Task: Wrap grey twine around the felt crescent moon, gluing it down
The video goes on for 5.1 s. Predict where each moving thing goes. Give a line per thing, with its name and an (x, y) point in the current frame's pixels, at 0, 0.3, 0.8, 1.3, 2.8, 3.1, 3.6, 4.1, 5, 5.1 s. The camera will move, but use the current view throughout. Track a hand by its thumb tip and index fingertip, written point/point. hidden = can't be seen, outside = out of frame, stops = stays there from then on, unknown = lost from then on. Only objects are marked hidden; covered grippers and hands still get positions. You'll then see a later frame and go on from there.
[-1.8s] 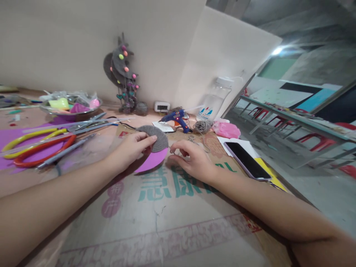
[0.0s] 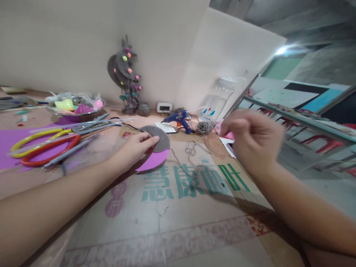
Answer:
purple felt crescent moon partly wrapped in grey twine: (160, 147) (160, 147) (162, 149) (164, 153) (161, 149) (158, 141) (154, 138) (157, 139) (153, 139) (153, 139)
grey twine strand: (178, 159) (178, 159) (175, 153) (176, 154) (165, 154) (165, 154) (165, 143) (167, 143) (167, 149) (167, 149)
left hand: (160, 138)/(152, 147) (160, 138)/(152, 148) (162, 140)/(154, 150) (165, 144)/(157, 155) (162, 139)/(155, 149) (157, 131)/(152, 141) (153, 128)/(151, 135) (157, 129)/(155, 136) (153, 128)/(148, 139) (152, 128)/(148, 138)
right hand: (226, 120)/(221, 139) (193, 134)/(191, 118) (172, 154)/(168, 150) (175, 152)/(174, 154) (185, 143)/(174, 157) (177, 128)/(169, 128) (167, 145)/(156, 145) (162, 145)/(160, 137) (178, 136)/(176, 133) (178, 135)/(171, 130)

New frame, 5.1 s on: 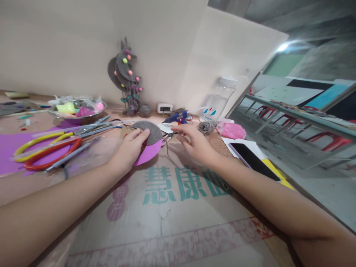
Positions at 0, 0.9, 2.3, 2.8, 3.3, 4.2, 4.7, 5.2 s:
purple felt crescent moon partly wrapped in grey twine: (154, 141) (154, 141) (162, 162) stops
pink thread snips: (167, 138) (177, 134) (194, 126) (202, 123) (206, 126) (187, 109) (180, 117) (182, 129)
left hand: (152, 130)/(148, 140) (153, 131)/(149, 139) (159, 155)/(148, 162) (164, 133)/(165, 124) (164, 108)/(163, 119) (153, 116)/(153, 118) (173, 139)/(172, 137) (171, 126)/(169, 131)
right hand: (178, 137)/(171, 131) (181, 139)/(176, 131) (199, 133)/(192, 120) (203, 130)/(195, 118) (198, 127)/(194, 123) (179, 114)/(180, 125) (177, 125)/(179, 130) (180, 138)/(178, 138)

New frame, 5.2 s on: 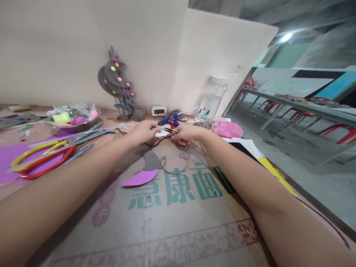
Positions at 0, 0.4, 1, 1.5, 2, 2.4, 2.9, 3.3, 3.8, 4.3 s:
pink thread snips: (173, 131) (174, 132) (169, 113) (161, 114) (173, 107) (160, 134) (170, 115) (163, 125) (184, 102) hidden
left hand: (161, 129)/(159, 134) (123, 94)/(125, 101) (133, 122)/(129, 126) (141, 124)/(148, 112) (142, 126)/(146, 130) (143, 120)/(152, 126) (139, 120)/(144, 116) (140, 118)/(144, 127) (147, 123)/(152, 125) (149, 164)/(154, 149)
right hand: (172, 140)/(170, 141) (172, 141)/(170, 139) (156, 115)/(149, 122) (138, 122)/(146, 128) (148, 117)/(150, 121) (154, 129)/(138, 123) (152, 113)/(146, 106) (139, 128)/(133, 114) (156, 105)/(158, 111) (223, 164)/(223, 161)

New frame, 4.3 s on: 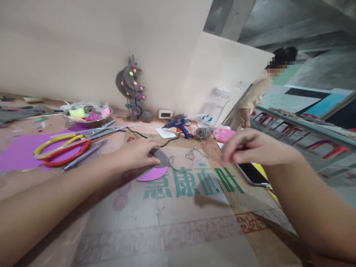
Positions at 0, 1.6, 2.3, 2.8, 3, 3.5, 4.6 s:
purple felt crescent moon partly wrapped in grey twine: (160, 164) (159, 130) (161, 133) (163, 135) (163, 135) (159, 133) (164, 146)
grey twine strand: (176, 168) (176, 168) (176, 168) (176, 168) (176, 168) (176, 168) (172, 155)
pink thread snips: hidden hidden (176, 151) (175, 150) (176, 149) (175, 162) (169, 181)
left hand: (161, 161)/(164, 149) (161, 130)/(152, 136) (164, 133)/(152, 139) (165, 135)/(156, 141) (165, 136)/(154, 141) (161, 133)/(153, 138) (165, 143)/(159, 148)

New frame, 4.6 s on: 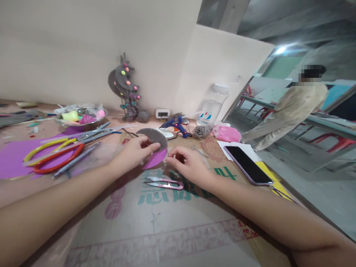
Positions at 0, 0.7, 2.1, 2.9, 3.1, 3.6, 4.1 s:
purple felt crescent moon partly wrapped in grey twine: (159, 147) (157, 142) (155, 139) stops
grey twine strand: (168, 156) (162, 148) stops
blue hot glue gun: (175, 122) (175, 123) (190, 137) (186, 143) stops
left hand: (160, 144)/(155, 150) (157, 142)/(153, 145) (155, 139)/(149, 145) (156, 140)/(152, 145) stops
right hand: (167, 158)/(169, 160) (183, 132)/(183, 123) (183, 142)/(183, 145) (179, 148)/(181, 146) stops

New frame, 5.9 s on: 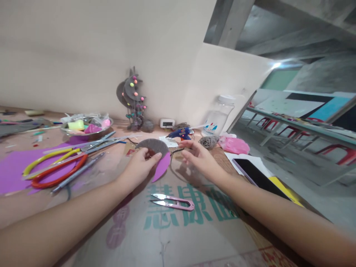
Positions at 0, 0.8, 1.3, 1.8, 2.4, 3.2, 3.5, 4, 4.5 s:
purple felt crescent moon partly wrapped in grey twine: (164, 152) (167, 160) (169, 162) (169, 157) (168, 161) (170, 159) (167, 159) (168, 161) (169, 162)
grey twine strand: (172, 163) (177, 163) (179, 161) (179, 164) (180, 169) hidden hidden hidden hidden
left hand: (164, 153)/(156, 158) (167, 161)/(161, 164) (170, 163)/(165, 167) (167, 156)/(161, 163) (166, 156)/(161, 164) (167, 156)/(166, 159) (164, 152)/(162, 160) (167, 156)/(164, 163) (168, 156)/(167, 161)
right hand: (182, 150)/(181, 143) (176, 158)/(177, 161) (178, 156)/(179, 159) (174, 167)/(174, 169) (182, 168)/(180, 167) (184, 154)/(185, 162) (181, 159)/(184, 165) (181, 159)/(179, 159) (183, 156)/(181, 158)

